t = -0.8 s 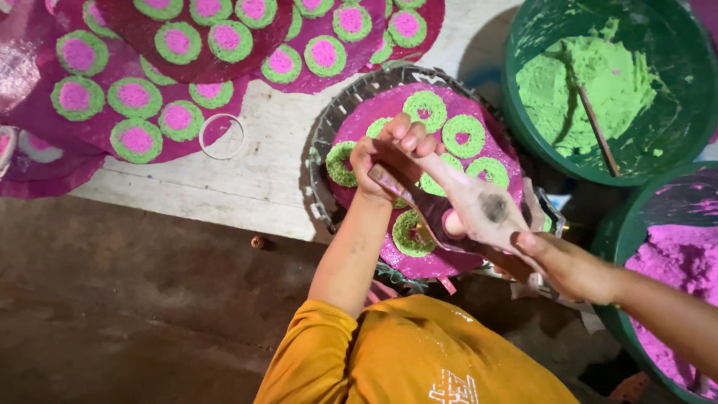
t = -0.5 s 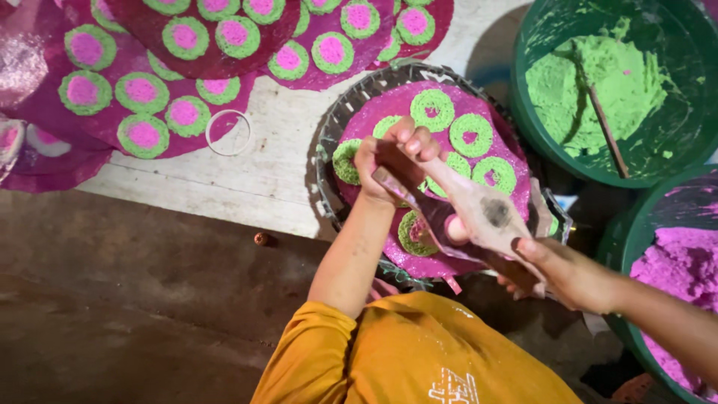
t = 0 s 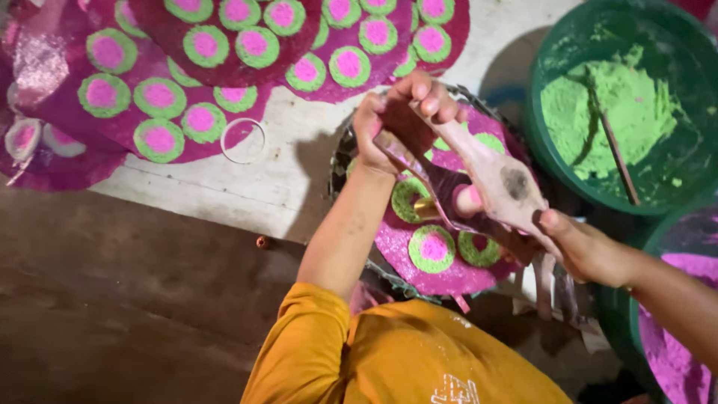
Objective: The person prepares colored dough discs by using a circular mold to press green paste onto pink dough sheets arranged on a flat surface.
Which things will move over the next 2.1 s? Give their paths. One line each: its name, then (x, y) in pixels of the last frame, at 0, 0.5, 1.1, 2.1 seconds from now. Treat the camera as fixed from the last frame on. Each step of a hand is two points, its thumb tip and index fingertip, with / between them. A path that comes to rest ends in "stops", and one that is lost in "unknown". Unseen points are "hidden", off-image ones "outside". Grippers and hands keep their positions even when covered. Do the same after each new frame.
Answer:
left hand: (383, 101)/(415, 101) (379, 81)/(404, 91) (381, 191)/(387, 177) (314, 75)/(344, 76)
right hand: (550, 216)/(509, 218) (515, 196)/(498, 224) (597, 256)/(528, 225) (450, 165)/(451, 204)

